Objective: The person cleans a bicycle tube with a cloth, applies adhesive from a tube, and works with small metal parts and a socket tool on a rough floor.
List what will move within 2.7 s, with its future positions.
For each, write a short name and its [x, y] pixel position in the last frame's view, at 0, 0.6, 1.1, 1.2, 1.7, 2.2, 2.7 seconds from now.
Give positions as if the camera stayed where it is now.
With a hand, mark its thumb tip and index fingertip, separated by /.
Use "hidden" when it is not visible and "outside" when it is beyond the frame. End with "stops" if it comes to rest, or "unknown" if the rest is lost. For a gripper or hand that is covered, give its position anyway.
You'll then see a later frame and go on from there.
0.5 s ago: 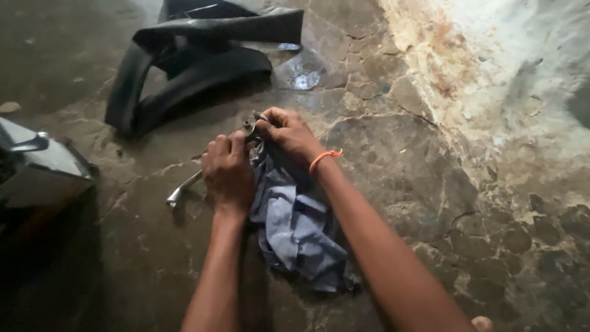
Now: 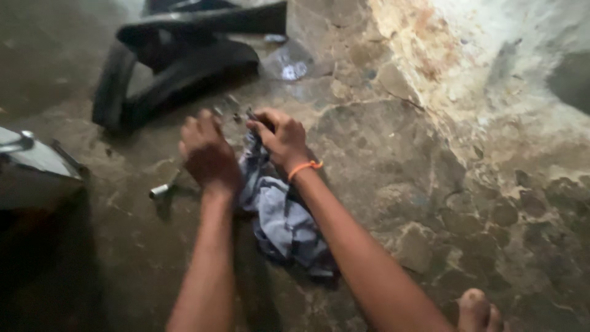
silver ring spanner: [194, 161] [208, 137] [211, 144] [209, 141] [209, 140] [193, 144] [212, 155]
blue-grey cloth: [281, 210] [281, 210] [281, 206] [280, 206] [270, 204] [276, 219] [268, 214]
left hand: [215, 119]/[210, 115] [187, 119]/[189, 120] [210, 139]/[208, 130] [210, 139]/[206, 131] [200, 135]/[199, 137] [201, 132]/[202, 139] [135, 171]/[163, 163]
right hand: [250, 122]/[256, 116] [246, 130]/[247, 128] [259, 132]/[266, 121] [260, 123]/[270, 121] [268, 121]/[281, 122] [237, 149]/[240, 134] [260, 144]/[249, 125]

